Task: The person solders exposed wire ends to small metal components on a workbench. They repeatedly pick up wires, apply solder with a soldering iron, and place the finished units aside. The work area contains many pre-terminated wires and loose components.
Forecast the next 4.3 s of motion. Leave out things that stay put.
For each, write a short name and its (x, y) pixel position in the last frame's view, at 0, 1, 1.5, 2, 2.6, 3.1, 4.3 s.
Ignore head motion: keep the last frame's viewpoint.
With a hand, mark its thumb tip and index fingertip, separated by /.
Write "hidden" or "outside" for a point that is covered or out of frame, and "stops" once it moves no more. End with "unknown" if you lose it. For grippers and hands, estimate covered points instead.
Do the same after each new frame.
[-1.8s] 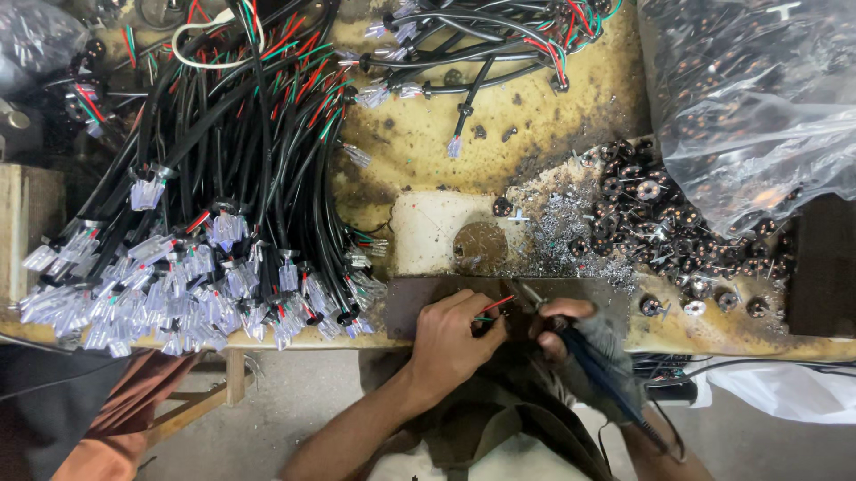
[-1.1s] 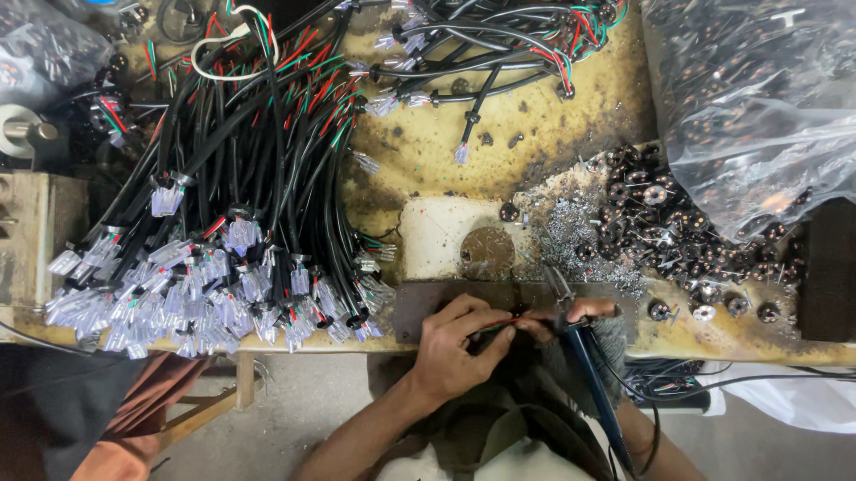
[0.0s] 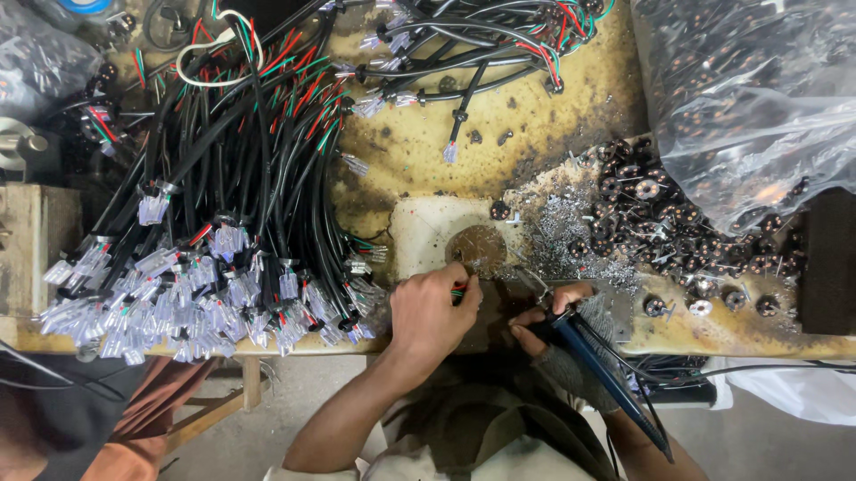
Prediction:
blue-handled soldering iron: (588, 355) (557, 370) (561, 405) (570, 402) (600, 398) (585, 402) (572, 384)
black cable with clear connector and coloured wires: (448, 305) (460, 334) (467, 336) stops
left hand: (477, 282)/(466, 287) (489, 327)/(481, 322) stops
right hand: (520, 330)/(550, 308) (507, 339)/(533, 319) (536, 353)/(535, 355) (545, 344)/(548, 347) (552, 352)/(564, 350) (553, 352)/(560, 345) (559, 328)/(559, 325)

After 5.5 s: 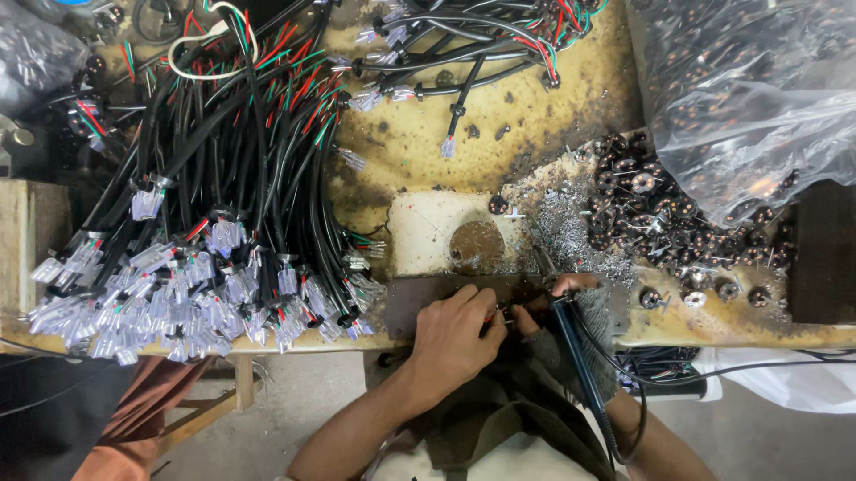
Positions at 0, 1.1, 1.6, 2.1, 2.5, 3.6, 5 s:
blue-handled soldering iron: (576, 350) (568, 343) (590, 347) (586, 356) (582, 353) (579, 355) (606, 397)
black cable with clear connector and coloured wires: (472, 329) (445, 144) stops
black cable with clear connector and coloured wires: hidden hidden (478, 342) (466, 329) (466, 332) (447, 298) (479, 326)
small round black metal contact disc: (504, 311) (552, 81) stops
left hand: (499, 317)/(485, 315) (280, 216)/(267, 200) (508, 332)/(500, 340) (491, 311)/(490, 319) (492, 316)/(491, 307) (473, 278)/(465, 279) (512, 315)/(500, 311)
right hand: (519, 310)/(541, 299) (525, 304)/(544, 292) (522, 311)/(553, 297) (517, 316)/(525, 307) (516, 317)/(526, 309) (524, 319)/(553, 301) (564, 357)/(580, 352)

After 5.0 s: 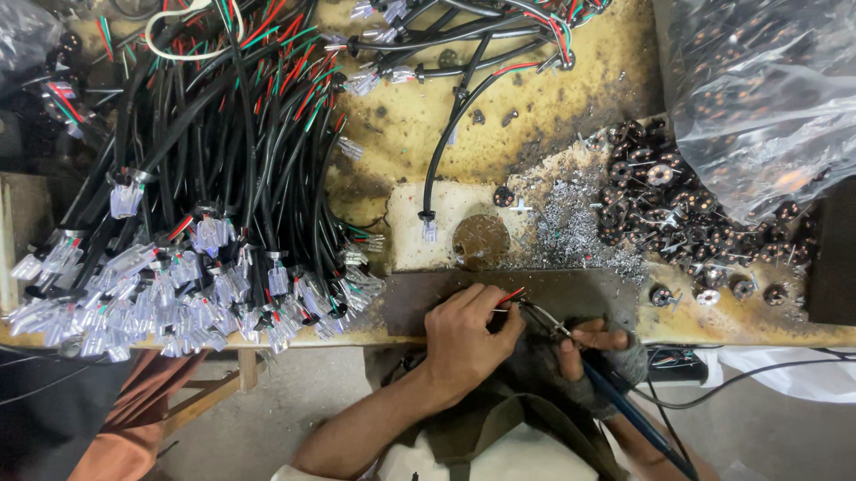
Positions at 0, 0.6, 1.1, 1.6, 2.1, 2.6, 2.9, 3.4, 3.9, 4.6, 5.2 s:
blue-handled soldering iron: (609, 387) (602, 399) (577, 404) (582, 374) (565, 379) (583, 337) (589, 350) (590, 345) (553, 362) (562, 361) (586, 399)
black cable with clear connector and coloured wires: (481, 318) (483, 315) (483, 312) (480, 310) (482, 311) (480, 310) (478, 331) (448, 298) (466, 334) (467, 328) (473, 334)
small round black metal contact disc: (518, 303) (518, 303) (518, 303) (518, 303) (518, 303) (506, 301) (499, 300) (487, 298) (504, 309) stops
left hand: (515, 307)/(503, 303) (516, 306)/(507, 302) (517, 305)/(506, 302) (516, 306)/(501, 304) (517, 305)/(504, 302) (513, 311)/(500, 293) (509, 308)/(503, 303) (474, 270)/(463, 279) (493, 311)/(485, 313) (494, 320)/(487, 315) (506, 317)/(490, 325)
right hand: (566, 347)/(583, 342) (568, 342)/(587, 335) (558, 354)/(571, 354) (551, 344)/(564, 326) (554, 365)/(530, 339) (543, 296)/(545, 285) (528, 297)/(526, 293) (538, 304)/(573, 290) (521, 319)/(540, 305) (515, 332)/(534, 304) (556, 346)/(563, 341)

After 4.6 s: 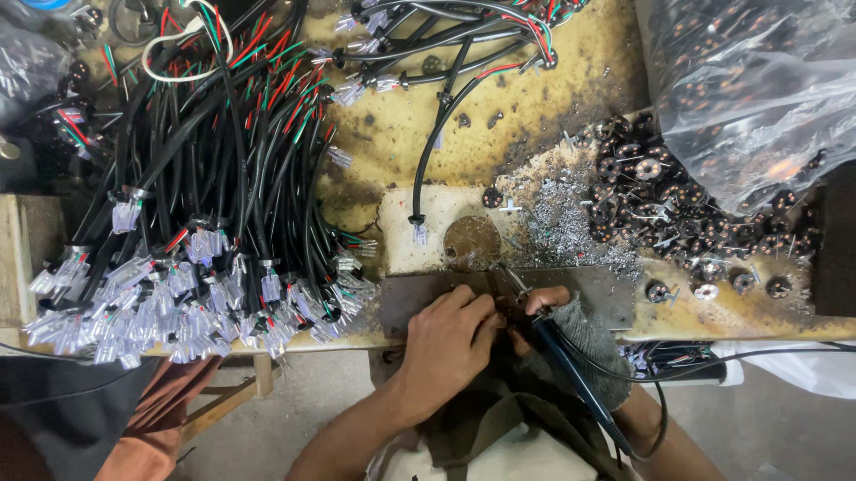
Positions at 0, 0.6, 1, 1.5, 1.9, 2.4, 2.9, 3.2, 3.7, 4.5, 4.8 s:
blue-handled soldering iron: (566, 361) (593, 399) (609, 398) (599, 400) (596, 402) (598, 371) (633, 304) (635, 291) (612, 338) (637, 299) (586, 349)
right hand: (519, 333)/(535, 304) (562, 346)/(568, 341) (561, 347)/(570, 345) (560, 353)/(572, 344) (560, 351)/(571, 343) (558, 330)/(577, 322) (602, 263)/(615, 249) (602, 246)/(630, 235) (604, 280)/(582, 286) (594, 277)/(620, 244) (532, 312)/(569, 296)

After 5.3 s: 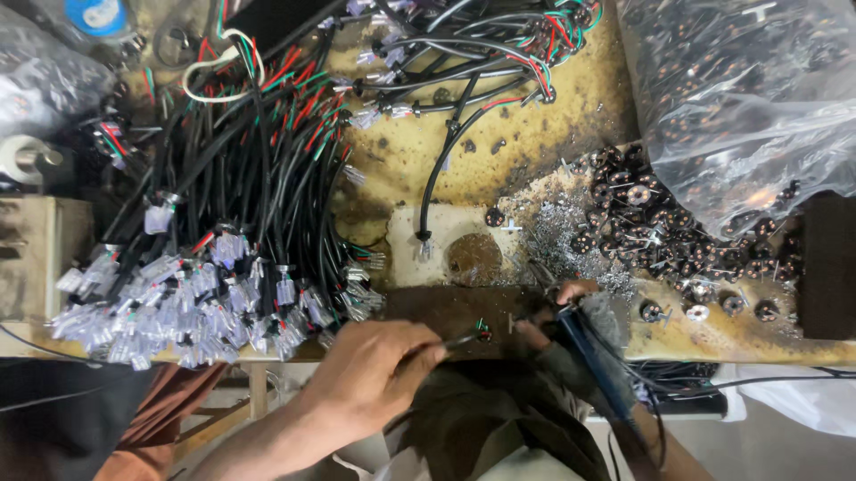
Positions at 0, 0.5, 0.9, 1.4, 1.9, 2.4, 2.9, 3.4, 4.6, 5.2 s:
blue-handled soldering iron: (590, 353) (581, 352) (606, 365) (605, 369) (600, 368) (556, 388) (567, 380) (605, 361) (587, 369) (573, 381)
black cable with clear connector and coloured wires: (408, 353) (433, 124) stops
black cable with clear connector and coloured wires: hidden (301, 203) (488, 351) (481, 371) (449, 355) (403, 287) (415, 291) (486, 345) (458, 336) (470, 343)
small round black metal contact disc: (484, 333) (532, 106) stops
left hand: (451, 337)/(445, 328) (305, 235)/(295, 227) (502, 358)/(489, 358) (488, 382)/(489, 388) (454, 345)/(466, 368) (381, 280)/(414, 280) (409, 293)/(437, 296) (522, 336)/(517, 337) (485, 315)/(478, 308) (505, 334)/(499, 322)
right hand: (521, 321)/(546, 306) (527, 318)/(551, 296) (548, 320)/(582, 303) (533, 336)/(565, 316) (526, 341)/(550, 317) (495, 375)/(517, 345) (493, 364)/(506, 342) (533, 326)/(575, 305) (522, 329)/(532, 321) (532, 354)/(560, 324)

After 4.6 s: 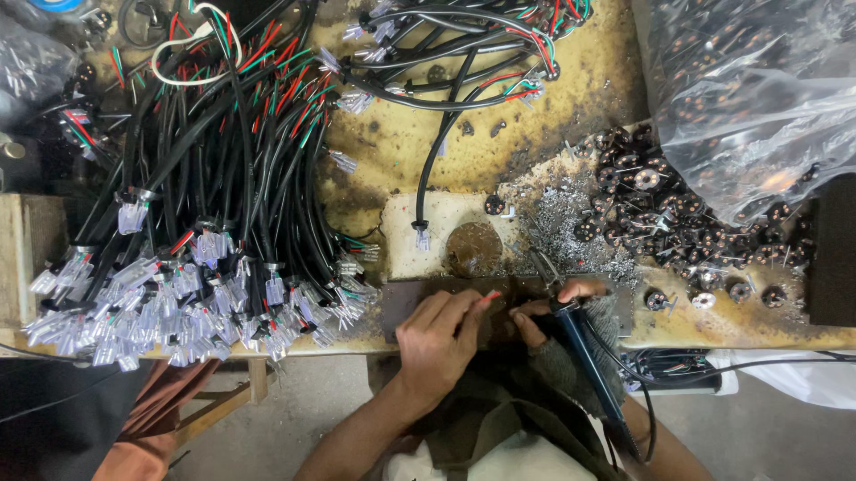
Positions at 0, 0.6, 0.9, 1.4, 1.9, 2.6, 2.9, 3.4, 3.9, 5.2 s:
blue-handled soldering iron: (587, 353) (573, 366) (590, 399) (612, 397) (611, 406) (601, 406) (596, 407) (580, 351) (586, 363) (586, 363)
black cable with clear connector and coloured wires: (457, 325) (470, 331) (472, 331) (477, 327) (479, 325) (480, 326) (480, 324) (480, 324) (474, 327) (464, 319)
small round black metal contact disc: (513, 315) (513, 315) (513, 315) (513, 315) (513, 315) (513, 315) (513, 315) hidden hidden (501, 336)
left hand: (485, 303)/(478, 296) (505, 321)/(499, 309) (505, 321)/(495, 311) (508, 321)/(498, 311) (511, 324)/(498, 316) (512, 324)/(498, 317) (511, 324)/(499, 317) (509, 326)/(493, 310) (509, 326)/(510, 304) (492, 300)/(480, 303)
right hand: (521, 314)/(532, 305) (532, 340)/(561, 310) (557, 347)/(573, 338) (565, 349)/(576, 344) (568, 348)/(578, 343) (563, 356)/(575, 347) (556, 355)/(575, 352) (511, 310)/(545, 299) (525, 327)/(560, 310) (519, 334)/(535, 320)

